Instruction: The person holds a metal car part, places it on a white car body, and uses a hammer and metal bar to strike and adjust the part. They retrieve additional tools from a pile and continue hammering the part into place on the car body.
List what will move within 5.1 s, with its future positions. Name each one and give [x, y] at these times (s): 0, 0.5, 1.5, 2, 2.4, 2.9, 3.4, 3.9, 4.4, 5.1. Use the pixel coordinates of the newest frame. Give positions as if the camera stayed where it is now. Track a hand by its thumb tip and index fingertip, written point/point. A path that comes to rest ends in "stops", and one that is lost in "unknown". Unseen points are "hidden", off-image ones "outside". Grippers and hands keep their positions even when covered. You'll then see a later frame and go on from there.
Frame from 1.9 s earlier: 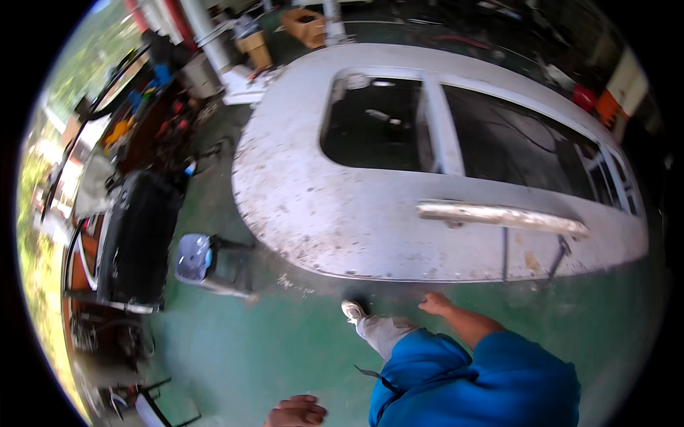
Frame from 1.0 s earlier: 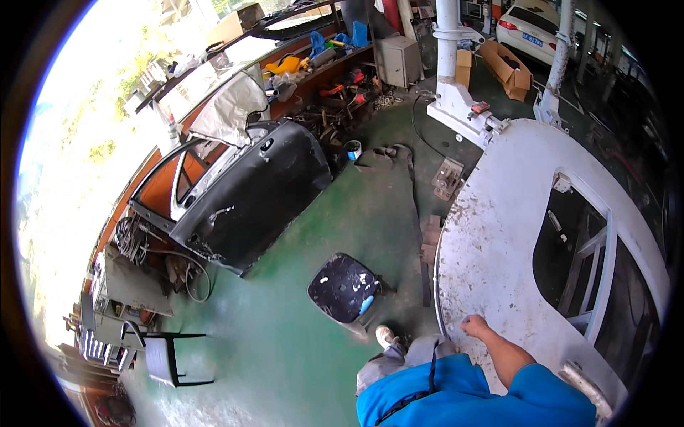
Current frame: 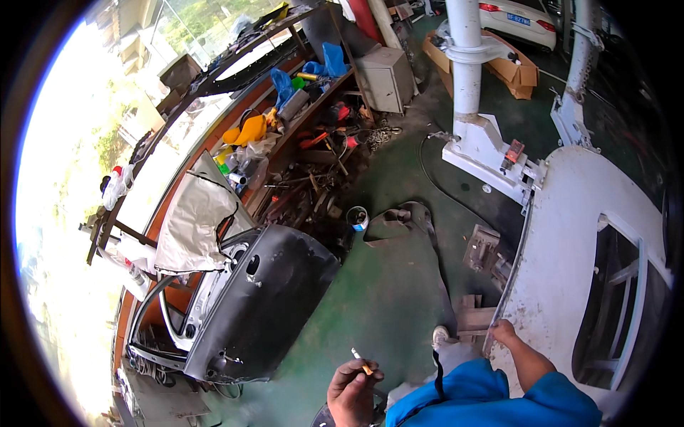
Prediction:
left hand: [362, 377]/[361, 364] [228, 226]/[234, 203] [310, 186]/[308, 192] [286, 239]/[284, 241] [289, 229]/[284, 235] [292, 228]/[286, 234] [298, 231]/[291, 233] [291, 234]/[287, 228] stops
right hand: [488, 330]/[492, 329] [410, 263]/[414, 263] [343, 213]/[346, 216] [337, 207]/[338, 207] [317, 204]/[317, 204] [319, 210]/[320, 210] stops

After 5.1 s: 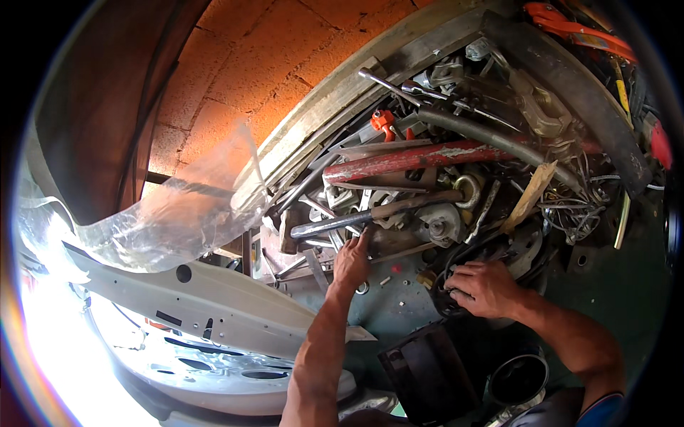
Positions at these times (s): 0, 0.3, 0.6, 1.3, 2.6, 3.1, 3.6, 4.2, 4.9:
sledgehammer with dark handle: [302, 186] [302, 186] [302, 186] hidden [322, 162] [260, 174] [300, 229] outside hidden
long steel chisel: [404, 252] [404, 252] [388, 257] [401, 263] [452, 260] [456, 261] [473, 274] hidden hidden
left hand: [363, 255]/[369, 226] [359, 257]/[368, 239] [362, 264]/[371, 257] [404, 280]/[407, 259] [317, 185]/[307, 169] [267, 182]/[259, 177] [310, 229]/[316, 223] [309, 402]/[324, 395] unknown
right hand: [454, 294]/[453, 287] [452, 295]/[451, 287] [453, 295]/[450, 286] [456, 293]/[456, 284] [439, 305]/[445, 284] [442, 305]/[445, 284] [435, 292]/[441, 273] unknown

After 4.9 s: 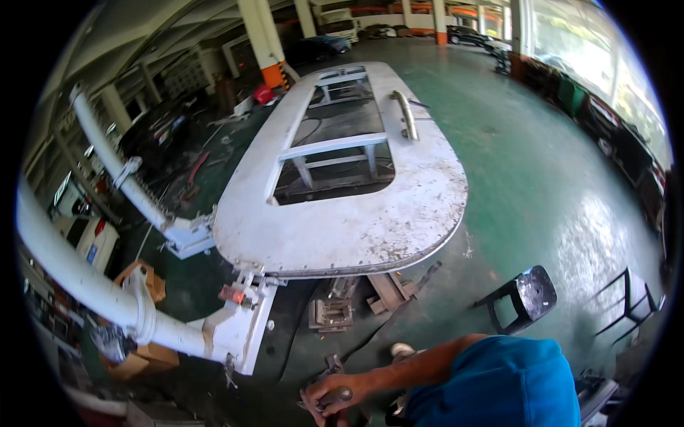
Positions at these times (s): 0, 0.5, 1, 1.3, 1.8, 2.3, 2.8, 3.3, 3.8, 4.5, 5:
sledgehammer with dark handle: [409, 419] [430, 307] [464, 278] [446, 276] [440, 232] [433, 209] stops
long steel chisel: [326, 399] [431, 309] [468, 266] [452, 230] [397, 228] [398, 230] [398, 233] [398, 233] hidden hidden hidden
left hand: [327, 395]/[311, 391] [446, 307]/[437, 298] [474, 267]/[474, 256] [466, 264]/[455, 240] [403, 235]/[399, 238] [405, 242]/[401, 242] [413, 364]/[410, 368] outside outside [443, 420]/[446, 413] outside
right hand: [326, 417]/[320, 414] [431, 303]/[428, 316] [451, 299]/[449, 301] [438, 286]/[437, 282] [437, 241]/[441, 243] [442, 226]/[441, 218] [466, 269]/[467, 268] [372, 319]/[371, 320] [326, 395]/[323, 391] outside outside

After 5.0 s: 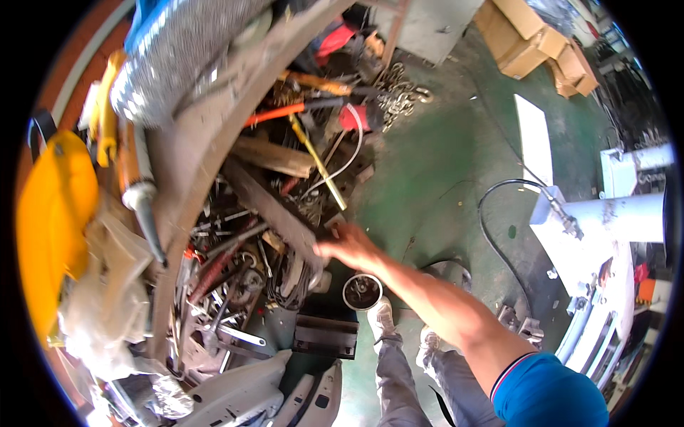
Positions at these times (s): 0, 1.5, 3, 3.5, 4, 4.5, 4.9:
dark flat steel bar: [273, 208] [553, 410] [576, 398] [588, 407] [570, 422] [560, 421] [557, 422]
left hand: outside/[355, 423] [529, 426]/[528, 420] [579, 424]/[585, 409] [592, 412]/[597, 401] [570, 425]/[577, 415] [558, 419]/[565, 412] [552, 418]/[561, 411]
right hand: [320, 249]/[325, 238] outside outside outside outside outside outside

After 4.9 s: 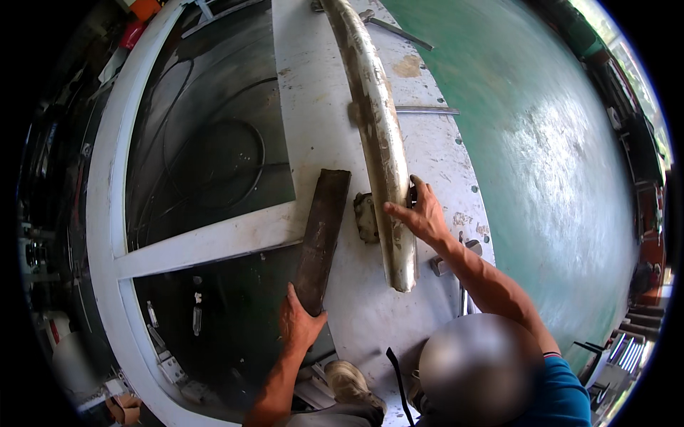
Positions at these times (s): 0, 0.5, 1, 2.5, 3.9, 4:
curved metal bumper beam: [379, 128] [377, 133] [387, 130] [386, 142] [386, 156] [386, 158]
dark flat steel bar: [322, 243] [327, 257] [336, 262] [343, 254] [345, 246] [345, 246]
left hand: [324, 314]/[288, 283] [342, 314]/[299, 286] [358, 312]/[316, 286] [370, 306]/[336, 277] [377, 308]/[339, 278] [376, 308]/[339, 278]
right hand: [386, 210]/[415, 177] [375, 196]/[400, 168] [393, 192]/[415, 168] [385, 195]/[398, 177] stops

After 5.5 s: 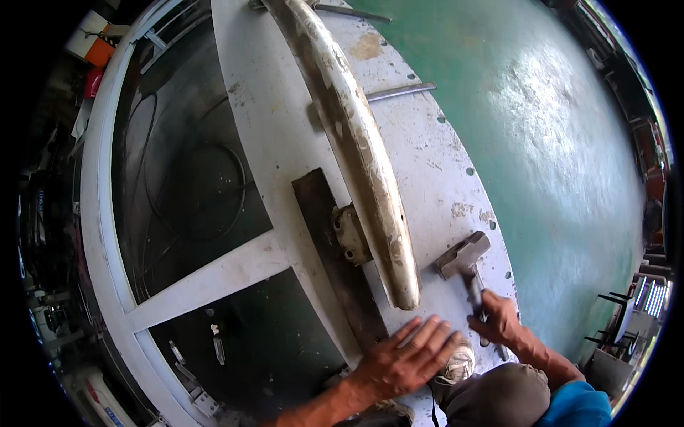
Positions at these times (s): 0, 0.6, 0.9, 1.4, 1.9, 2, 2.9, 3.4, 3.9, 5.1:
sledgehammer with dark handle: [470, 278] [470, 278] [478, 284] [531, 314] hidden hidden outside outside [135, 420] [96, 57]
long steel chisel: [478, 304] [372, 350] [272, 329] [97, 413] [71, 374] [68, 369] hidden hidden hidden hidden
left hand: [433, 349]/[449, 327] [353, 360]/[344, 355] [293, 344]/[291, 351] [119, 417]/[127, 422] outside [78, 370]/[82, 369] unknown
right hand: [472, 316]/[480, 306] [486, 290]/[496, 277] [481, 306]/[489, 298] [536, 340]/[533, 336] unknown

